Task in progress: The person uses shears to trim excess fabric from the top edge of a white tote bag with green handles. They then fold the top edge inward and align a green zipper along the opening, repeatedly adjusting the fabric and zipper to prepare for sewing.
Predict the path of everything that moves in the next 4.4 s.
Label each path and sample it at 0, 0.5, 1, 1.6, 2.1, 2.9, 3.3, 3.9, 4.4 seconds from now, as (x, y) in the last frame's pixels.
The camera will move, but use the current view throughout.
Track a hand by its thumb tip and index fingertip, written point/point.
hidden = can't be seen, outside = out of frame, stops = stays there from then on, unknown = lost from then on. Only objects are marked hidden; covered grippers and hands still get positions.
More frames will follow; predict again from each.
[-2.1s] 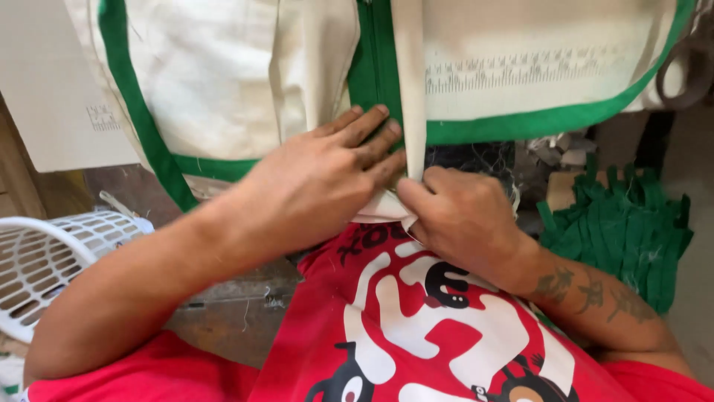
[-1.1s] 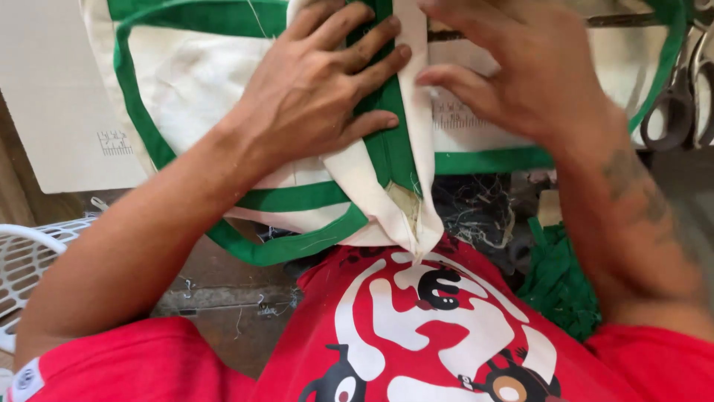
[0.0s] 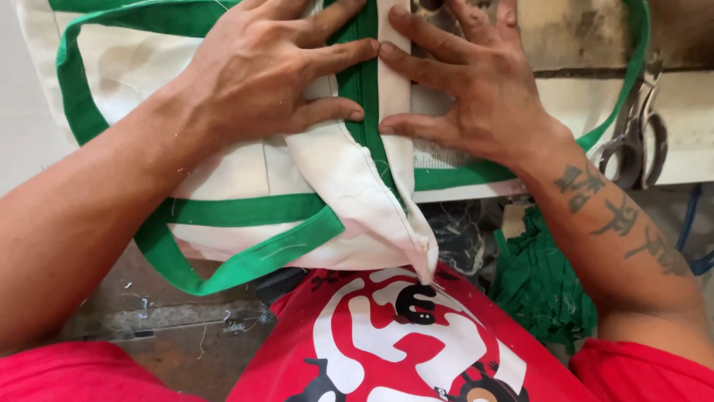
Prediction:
white tote bag with green handles and zipper: (245, 117) (219, 74) (250, 125) (237, 119) (229, 117) (231, 110) (220, 105) (207, 43) (236, 86)
left hand: (365, 111)/(379, 46) (369, 148)/(384, 87) (401, 303)/(375, 280) (359, 180)/(372, 150) (356, 177)/(368, 153) (366, 186)/(381, 144) (360, 190)/(376, 163) (353, 122)/(376, 91) (369, 236)/(362, 247)
right hand: (385, 124)/(379, 50) (379, 81)/outside (387, 182)/(416, 166) (391, 205)/(393, 206) (391, 206)/(391, 197) (376, 180)/(382, 102) (375, 184)/(377, 112) (374, 107)/(376, 32) (384, 76)/outside

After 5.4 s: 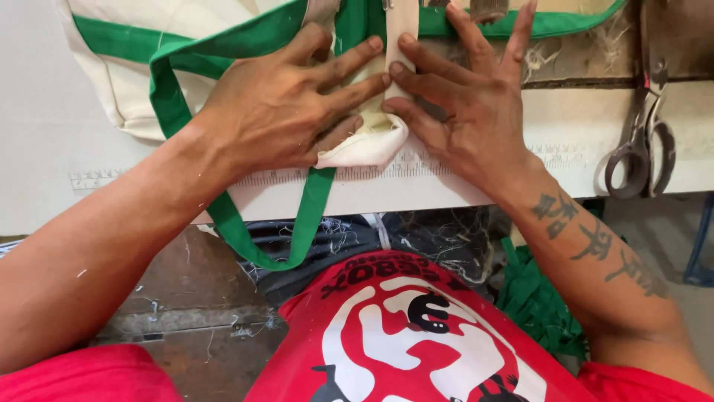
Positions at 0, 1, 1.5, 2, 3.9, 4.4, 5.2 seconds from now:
white tote bag with green handles and zipper: (234, 50) (212, 39) (230, 95) (265, 120) (249, 167) (244, 156) (247, 154)
left hand: (359, 115)/(391, 66) (356, 99)/(384, 22) (325, 143)/(340, 132) (149, 127)/(108, 49) unknown
right hand: (387, 95)/(388, 73) outside (357, 167)/(354, 106) (392, 226)/(376, 205) (425, 160)/(443, 173) (427, 156)/(435, 164) (415, 168)/(421, 185)

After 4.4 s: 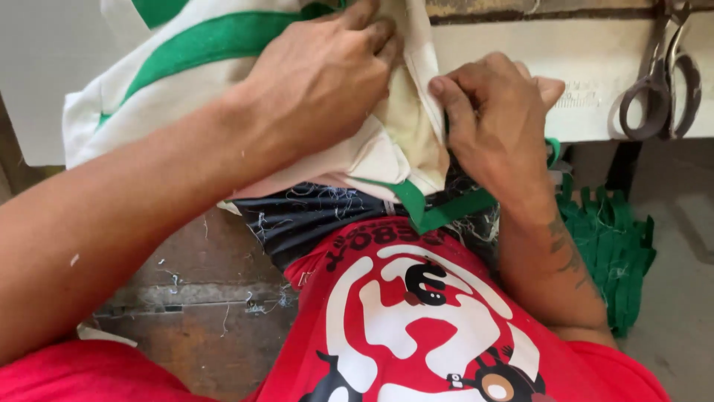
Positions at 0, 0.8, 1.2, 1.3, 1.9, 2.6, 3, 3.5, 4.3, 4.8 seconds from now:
white tote bag with green handles and zipper: (251, 78) (254, 78) (245, 67) (246, 60) (241, 62) (235, 71) (239, 84) (240, 77) (225, 65) (260, 78)
left hand: (375, 64)/(390, 34) (368, 86)/(361, 94) (353, 66)/(406, 27) (357, 77)/(415, 26) (365, 92)/(390, 54) (365, 37)/(352, 11) (366, 65)/outside (354, 45)/outside (385, 115)/outside (406, 184)/(421, 67)
right hand: (435, 80)/(444, 95) (422, 95)/(429, 114) (399, 119)/(414, 122) (407, 118)/(423, 122) (398, 124)/(412, 128) (388, 80)/(391, 17) (389, 92)/outside (390, 65)/outside (544, 45)/(583, 30) unknown

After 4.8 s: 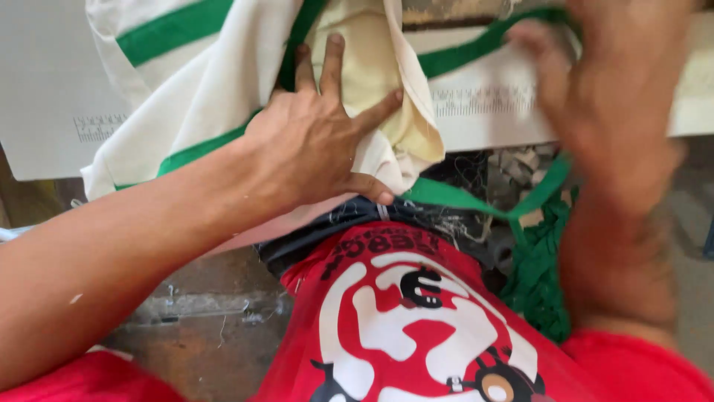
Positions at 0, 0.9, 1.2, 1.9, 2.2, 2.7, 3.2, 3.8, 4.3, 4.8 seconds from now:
white tote bag with green handles and zipper: (245, 95) (244, 93) (240, 100) (243, 93) (237, 86) (234, 91) (233, 99) (234, 79) (218, 57) (255, 122)
left hand: (393, 193)/(403, 79) (373, 112)/(366, 6) (364, 115)/(364, 7) (332, 83)/(394, 56) (341, 85)/(376, 53) (355, 112)/(391, 33) (342, 107)/(379, 16) (333, 54)/outside (323, 152)/(320, 151) (398, 59)/(385, 17)

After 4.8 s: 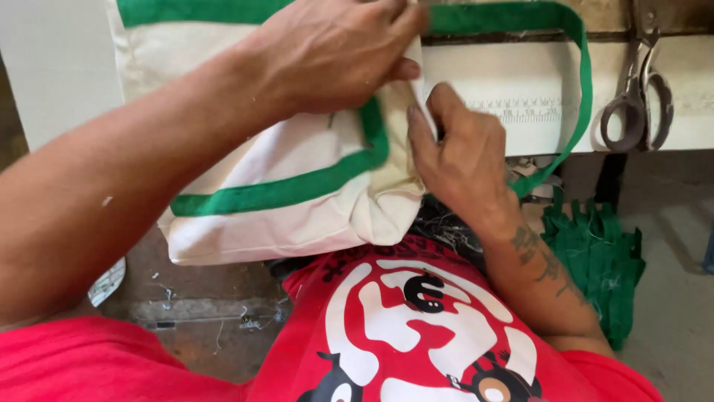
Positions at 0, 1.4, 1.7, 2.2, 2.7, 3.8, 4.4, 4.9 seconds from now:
white tote bag with green handles and zipper: (273, 128) (262, 116) (273, 117) (259, 108) (273, 120) (274, 132) (262, 150) (294, 162)
left hand: (412, 74)/(401, 35) (349, 85)/(372, 8) (220, 23)/(235, 24) (326, 111)/(288, 2) (279, 73)/(284, 88) (307, 174)/(302, 114) (337, 154)/(327, 145) (343, 149)/(347, 133)
right hand: (415, 109)/(437, 126) (391, 72)/(392, 11) (397, 31)/outside (322, 49)/(316, 25) (334, 23)/(326, 24) unknown

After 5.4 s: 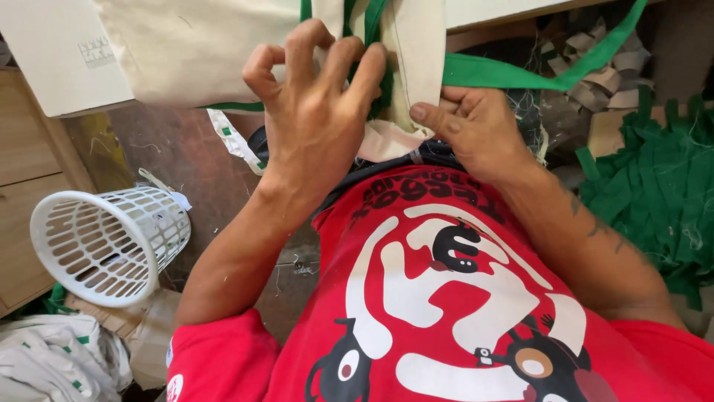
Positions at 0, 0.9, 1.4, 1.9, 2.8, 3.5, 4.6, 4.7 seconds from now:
white tote bag with green handles and zipper: (279, 39) (276, 39) (264, 26) (246, 13) outside outside outside outside
left hand: (349, 54)/(372, 64) (394, 37)/(389, 45) unknown
right hand: (411, 110)/(405, 97) (409, 103)/(405, 98) (404, 102)/(416, 135) (403, 109)/(397, 127) (415, 135)/(409, 126) outside outside outside

